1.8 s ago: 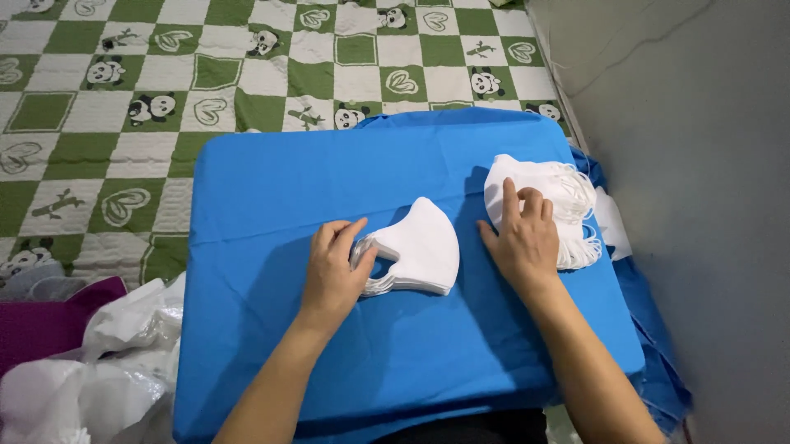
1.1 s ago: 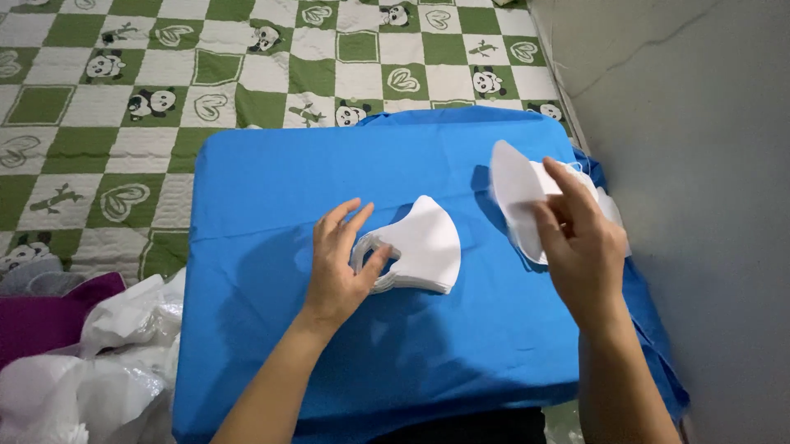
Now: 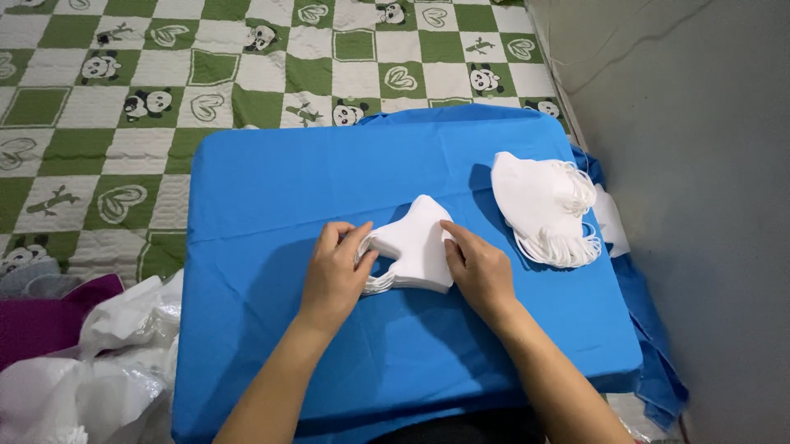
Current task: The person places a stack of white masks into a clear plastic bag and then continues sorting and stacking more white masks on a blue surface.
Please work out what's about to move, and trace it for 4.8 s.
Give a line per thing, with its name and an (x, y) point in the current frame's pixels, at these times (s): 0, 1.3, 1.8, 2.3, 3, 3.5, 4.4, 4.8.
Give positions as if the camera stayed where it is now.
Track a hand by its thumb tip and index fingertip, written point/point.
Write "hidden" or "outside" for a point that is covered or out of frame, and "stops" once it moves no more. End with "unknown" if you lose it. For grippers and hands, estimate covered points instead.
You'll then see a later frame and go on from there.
white face mask: (535, 197) (535, 197) (517, 187) (534, 172) (422, 236) (420, 242) stops
white face mask: hidden hidden hidden (527, 195) (527, 195) (527, 195) (530, 185) (488, 207)
white face mask: hidden hidden hidden hidden hidden hidden (515, 192) (489, 204)
left hand: (371, 251)/(368, 225) (372, 247)/(364, 221) (372, 247)/(364, 222) (377, 246)/(365, 212) (376, 254)/(364, 213) (368, 252)/(364, 229) (375, 244)/(363, 213) (380, 246)/(365, 207)
right hand: (451, 241)/(443, 221) (497, 212)/(513, 181) (522, 202)/(525, 177) (559, 191)/(552, 169) (460, 246)/(462, 209) (457, 250)/(453, 224) (534, 197)/(533, 194) (534, 207)/(532, 195)

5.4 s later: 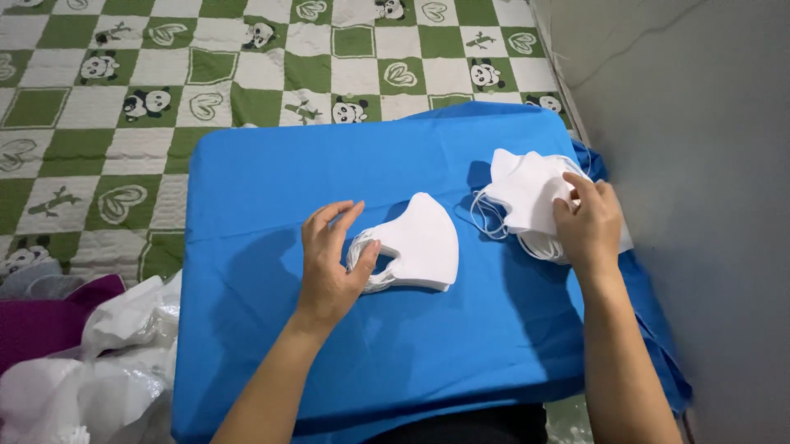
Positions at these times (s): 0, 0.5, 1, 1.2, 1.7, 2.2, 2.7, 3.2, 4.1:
white face mask: hidden hidden hidden hidden (536, 193) (536, 193) (536, 193) (533, 194) (428, 232)
white face mask: (531, 194) (530, 191) (530, 199) (525, 203) (432, 245) (419, 239) (422, 240) (422, 240) hidden
left hand: (377, 242)/(364, 204) (377, 243)/(366, 205) (380, 244)/(366, 206) (379, 244)/(367, 206) (394, 270)/(377, 213) (365, 244)/(368, 220) (372, 251)/(361, 219) (372, 246)/(358, 217) (375, 249)/(363, 208)
right hand: (563, 202)/(570, 176) (552, 203)/(565, 187) (553, 204)/(570, 190) (555, 201)/(570, 192) (479, 241)/(485, 201) (452, 233)/(444, 215) (487, 221)/(487, 198) (551, 208)/(578, 182) (469, 234)/(468, 199)

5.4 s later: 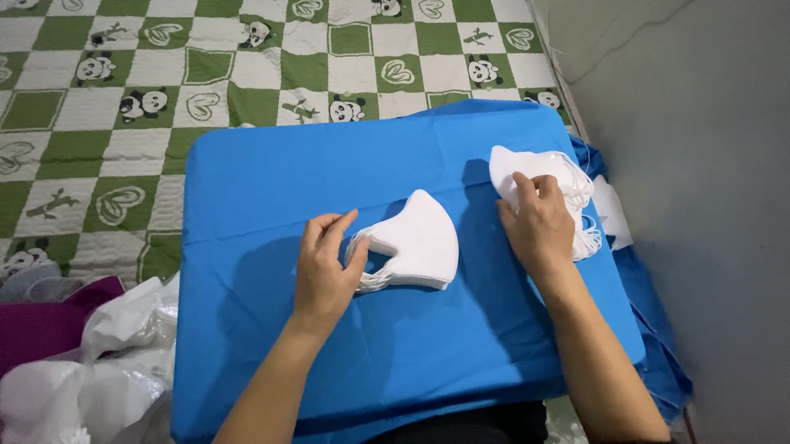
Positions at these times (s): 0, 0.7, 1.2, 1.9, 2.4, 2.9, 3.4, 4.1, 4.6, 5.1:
white face mask: (525, 174) (527, 163) (421, 230) (417, 236) (417, 236) hidden hidden hidden hidden hidden
white face mask: hidden (521, 188) (521, 188) (525, 175) (489, 200) (416, 231) stops
white face mask: hidden hidden hidden hidden hidden (481, 213) (481, 213) (480, 210) (541, 183) (540, 176)
left hand: (365, 240)/(354, 211) (379, 245)/(356, 199) (367, 241)/(356, 205) (374, 245)/(356, 211) (395, 263)/(349, 192) (360, 238)/(350, 201) (368, 239)/(364, 213) (381, 240)/(365, 212) (379, 238)/(363, 210) (401, 216)/(375, 196)
right hand: (503, 204)/(518, 174) (548, 190)/(543, 190) (460, 234)/(460, 196) (492, 208)/(510, 173) (506, 210)/(502, 201) (456, 235)/(458, 199) (449, 239)/(452, 212) (498, 230)/(494, 214) (567, 172)/(567, 155) (445, 238)/(458, 195)

